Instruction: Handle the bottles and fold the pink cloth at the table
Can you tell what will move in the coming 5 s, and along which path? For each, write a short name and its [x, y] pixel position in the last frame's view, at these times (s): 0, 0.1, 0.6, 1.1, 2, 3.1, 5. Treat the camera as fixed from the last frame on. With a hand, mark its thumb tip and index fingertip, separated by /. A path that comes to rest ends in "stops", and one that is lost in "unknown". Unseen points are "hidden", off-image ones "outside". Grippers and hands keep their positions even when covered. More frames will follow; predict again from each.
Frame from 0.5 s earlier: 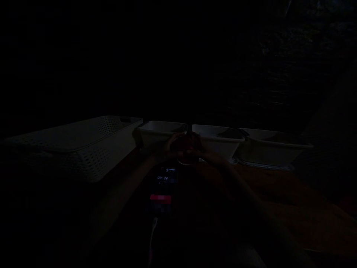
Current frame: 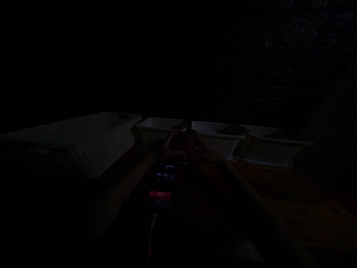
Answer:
left hand: [185, 154]/[185, 133] [185, 153]/[185, 134] [184, 148]/[181, 128] [184, 150]/[182, 128] [181, 144]/[181, 128] [182, 145]/[181, 128] unknown
right hand: [187, 158]/[188, 128] [186, 157]/[188, 127] [185, 151]/[188, 126] [188, 145]/[190, 128] [185, 146]/[187, 129] [183, 147]/[188, 129] [189, 141]/[192, 127]

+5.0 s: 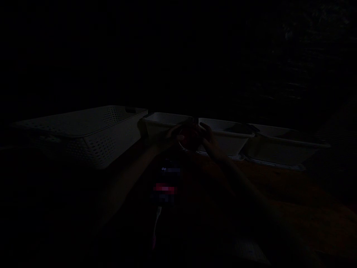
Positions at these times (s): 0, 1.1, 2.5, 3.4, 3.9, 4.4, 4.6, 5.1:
right hand: [196, 137]/[199, 123] [197, 135]/[197, 125] [195, 135]/[196, 125] [197, 131]/[197, 124] [199, 130]/[196, 124] [200, 129]/[200, 123] [201, 128]/[202, 123] [196, 132]/[202, 122]

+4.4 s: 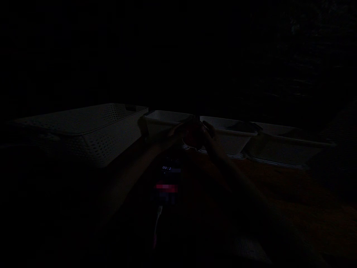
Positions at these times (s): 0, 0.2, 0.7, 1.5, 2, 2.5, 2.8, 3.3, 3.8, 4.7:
right hand: [201, 127]/[202, 122] [203, 126]/[204, 121] [197, 131]/[204, 120] [199, 129]/[203, 122] [196, 132]/[190, 129] [191, 137]/[190, 130] [191, 136]/[190, 130] [192, 136]/[190, 130] [192, 136]/[190, 130] [195, 134]/[192, 129]

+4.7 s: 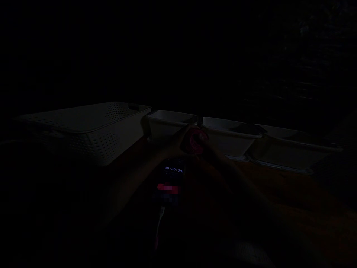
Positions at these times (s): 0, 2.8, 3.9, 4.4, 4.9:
bottle with pinkish-red lid and white label: [195, 141] [192, 135] stops
left hand: [197, 161]/[200, 130] [197, 149]/[193, 124] [198, 146]/[194, 122] stops

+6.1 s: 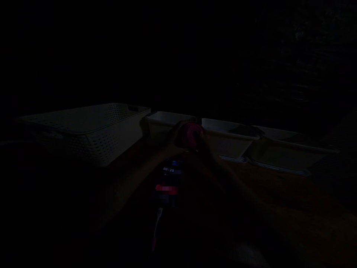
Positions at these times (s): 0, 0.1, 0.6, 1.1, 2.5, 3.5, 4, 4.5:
bottle with pinkish-red lid and white label: [190, 136] [190, 135] [194, 139] [195, 139] [195, 141] [195, 137] [201, 136] [200, 137]
left hand: [195, 147]/[191, 124] [195, 149]/[191, 124] [194, 149]/[195, 128] [194, 150]/[195, 128] [194, 153]/[194, 129] [195, 153]/[194, 125] [192, 139]/[196, 129] [191, 139]/[190, 128]
right hand: [199, 131]/[192, 126] [200, 131]/[193, 126] [189, 143]/[194, 128] [192, 141]/[194, 129] [196, 139]/[193, 132] [184, 148]/[199, 124] [196, 137]/[199, 131] [195, 137]/[199, 129]

